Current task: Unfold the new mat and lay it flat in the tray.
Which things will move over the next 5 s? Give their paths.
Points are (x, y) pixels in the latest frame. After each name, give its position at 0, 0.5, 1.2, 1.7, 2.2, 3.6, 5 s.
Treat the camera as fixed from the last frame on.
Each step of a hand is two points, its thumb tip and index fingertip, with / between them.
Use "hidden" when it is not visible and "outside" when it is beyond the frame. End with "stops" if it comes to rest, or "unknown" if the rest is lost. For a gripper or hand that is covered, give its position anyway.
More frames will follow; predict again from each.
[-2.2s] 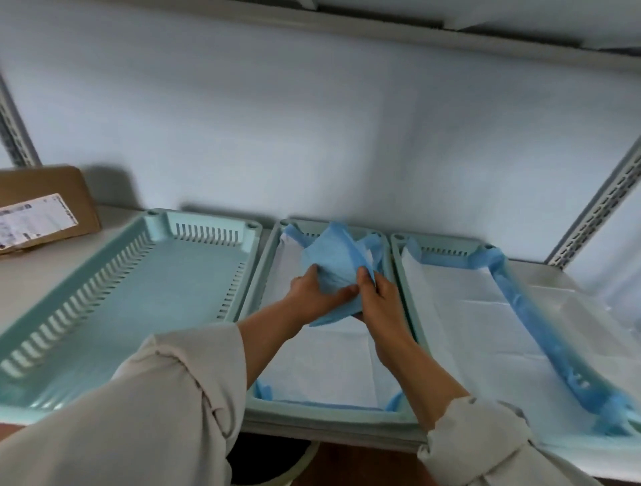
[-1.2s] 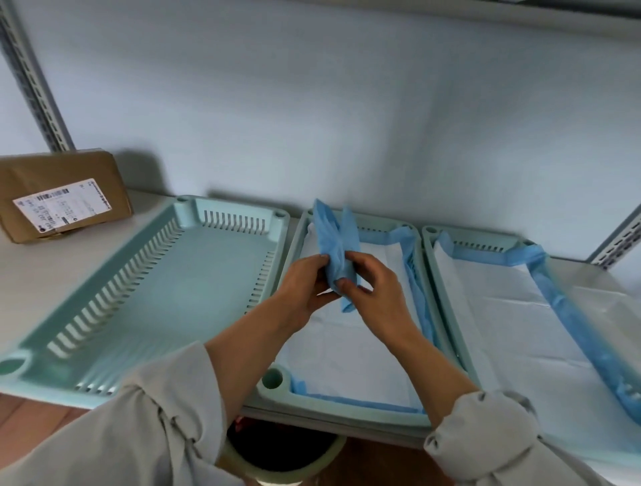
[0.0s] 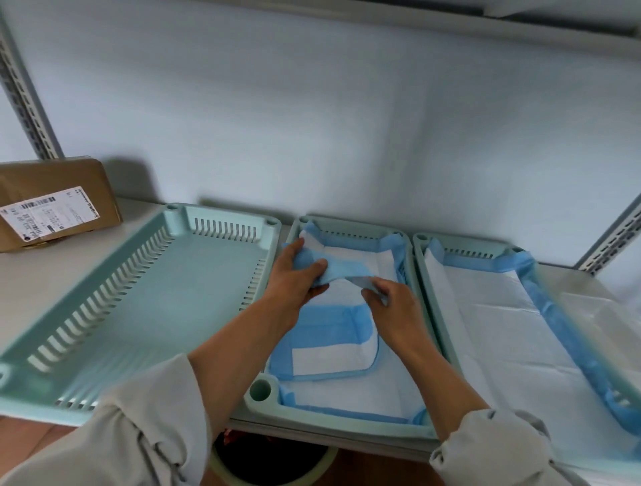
white absorbent mat with blue border: (330, 313) (361, 287) (351, 294) (337, 306) (343, 298) (312, 293) (383, 311)
left hand: (325, 257)/(302, 235) (380, 298)/(355, 248) (361, 278)/(343, 271) (368, 281)/(352, 286) (319, 289)/(307, 293) (338, 354)/(333, 298) (404, 379)/(387, 329)
right hand: (364, 286)/(357, 290) (381, 266)/(371, 259) (371, 266)/(365, 261) (362, 283)/(347, 280) (390, 305)/(375, 290) (354, 310)/(361, 304) (540, 341)/(533, 336)

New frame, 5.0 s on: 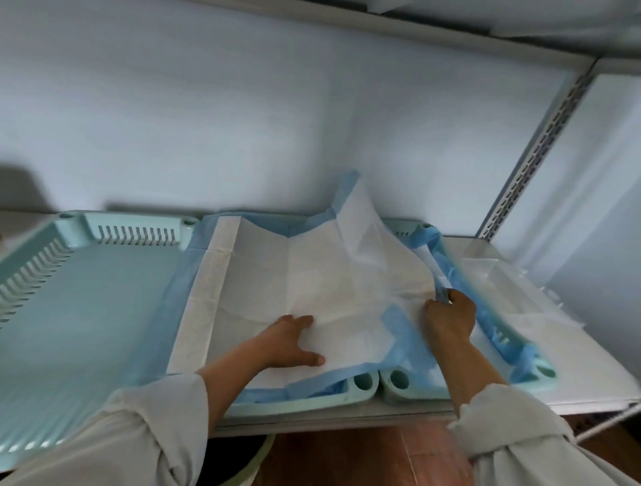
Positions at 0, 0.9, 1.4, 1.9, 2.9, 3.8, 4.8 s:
white absorbent mat with blue border: (306, 296) (293, 292) (307, 292) (286, 315) (231, 329) (270, 193) (225, 304)
left hand: (327, 356)/(313, 313) (351, 306)/(351, 370) (296, 249)/(293, 256) (237, 265)/(235, 251) (165, 249)/(176, 240) (180, 113)/(154, 161) (275, 314)/(281, 293)
right hand: (439, 301)/(433, 298) (381, 286)/(377, 283) (365, 305)/(359, 298) (294, 323)/(308, 346) (273, 283)/(272, 273) (322, 201)/(320, 158) (357, 297)/(371, 286)

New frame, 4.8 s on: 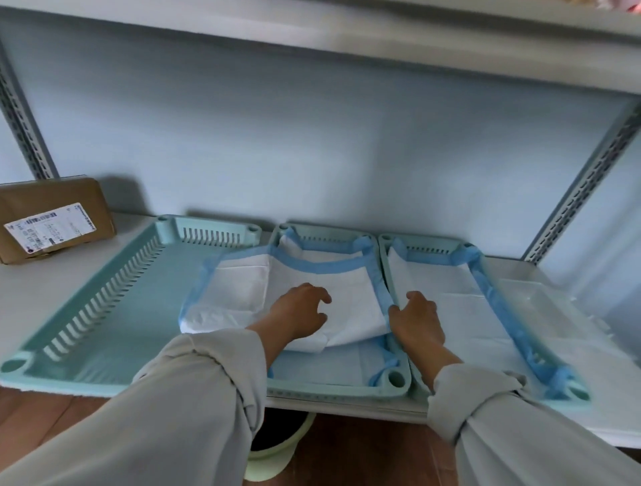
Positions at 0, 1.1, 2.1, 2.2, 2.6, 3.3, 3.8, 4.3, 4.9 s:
white absorbent mat with blue border: (285, 299) (303, 310) (344, 320) (342, 322) (353, 319) (337, 322) (335, 324) (310, 335) (323, 323)
left hand: (326, 310)/(331, 294) (378, 366)/(379, 320) (243, 332)/(224, 335) (244, 327)/(233, 332) (279, 303)/(267, 286) (221, 297)/(212, 291) (240, 319)/(239, 297) (208, 300)/(212, 280) (256, 317)/(260, 291)
right hand: (396, 304)/(409, 296) (400, 325)/(399, 329) (242, 369)/(266, 326) (244, 371)/(262, 329) (270, 344)/(282, 309) (304, 336)/(297, 348) (240, 346)/(239, 327) (207, 385)/(215, 354) (258, 275)/(276, 274)

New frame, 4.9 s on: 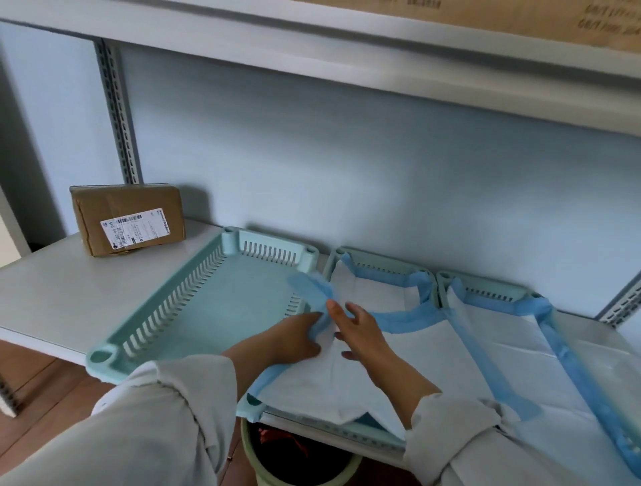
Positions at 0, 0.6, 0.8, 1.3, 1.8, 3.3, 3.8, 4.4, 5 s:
white absorbent mat with blue border: (386, 361) (385, 361) (387, 360) (352, 352) (352, 359) (385, 309) (311, 287) (235, 296) (225, 312)
left hand: (318, 344)/(320, 316) (334, 288)/(323, 299) (305, 279)/(301, 286) (301, 290)/(277, 291) (255, 308)/(265, 256) (363, 289)/(370, 293) (304, 224)/(319, 232) (189, 249)/(212, 226) (189, 299)/(190, 256)
right hand: (325, 301)/(338, 301) (325, 299)/(314, 296) (325, 306)/(317, 325) (293, 295)/(278, 290) (273, 354)/(261, 347) (395, 308)/(438, 307) (348, 274)/(333, 285) (293, 243)/(295, 253) (236, 317)/(273, 297)

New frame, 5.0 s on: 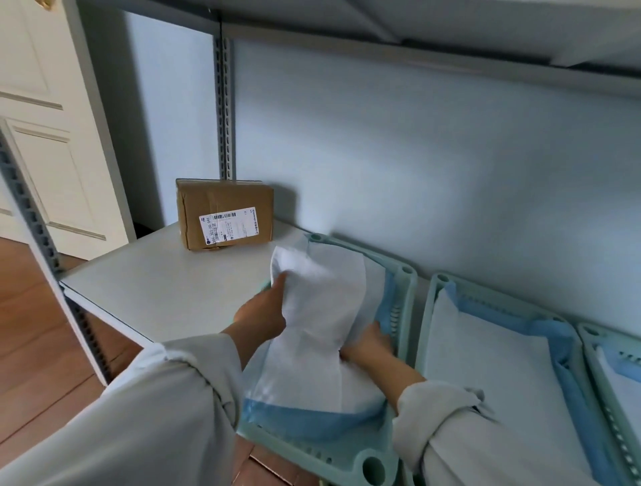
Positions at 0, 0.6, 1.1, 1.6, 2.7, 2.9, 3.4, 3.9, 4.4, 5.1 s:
white absorbent mat with blue border: (316, 336) (313, 350) (329, 311) (334, 371) (323, 344) (322, 350) (332, 347) (338, 329) (337, 328) (333, 333)
left hand: (281, 316)/(285, 267) (288, 318)/(298, 286) (276, 271)/(300, 244) (278, 324)/(300, 299) (273, 307)/(286, 291) (266, 328)/(278, 311) (301, 367)/(304, 323) (331, 375)/(331, 336) (314, 418)/(318, 348) (257, 356)/(263, 346)
right hand: (327, 345)/(366, 324) (338, 352)/(365, 342) (373, 277)/(379, 281) (395, 381)/(397, 370) (374, 353)/(385, 306) (370, 359)/(387, 342) (381, 336)/(387, 337) (368, 354)/(383, 332) (375, 412)/(373, 383) (349, 437)/(347, 412)

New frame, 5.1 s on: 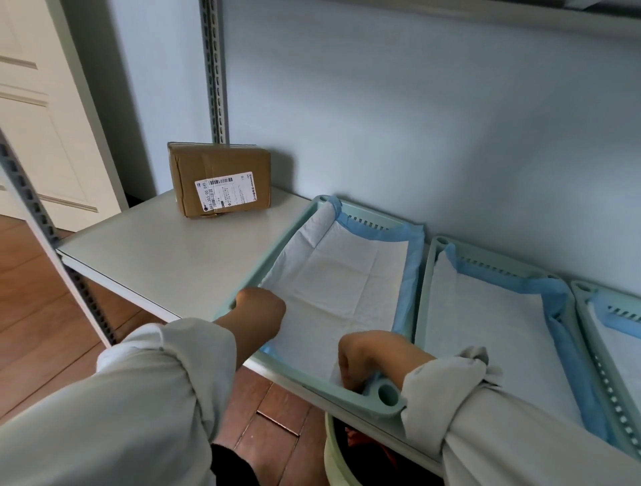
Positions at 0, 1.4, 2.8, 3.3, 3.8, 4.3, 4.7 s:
white absorbent mat with blue border: (335, 293) (343, 302) (353, 299) (345, 306) (335, 295) (331, 292) (337, 294)
left hand: (261, 316)/(267, 307) (326, 267)/(329, 241) (340, 256)/(342, 229) (349, 265)/(336, 238) (331, 314)/(331, 265) (340, 344)/(345, 296) (346, 364)/(341, 328)
right hand: (353, 387)/(350, 366) (327, 284)/(334, 259) (358, 259)/(378, 245) (351, 259)/(370, 242) (330, 321)/(348, 277) (343, 357)/(346, 317) (350, 385)/(357, 380)

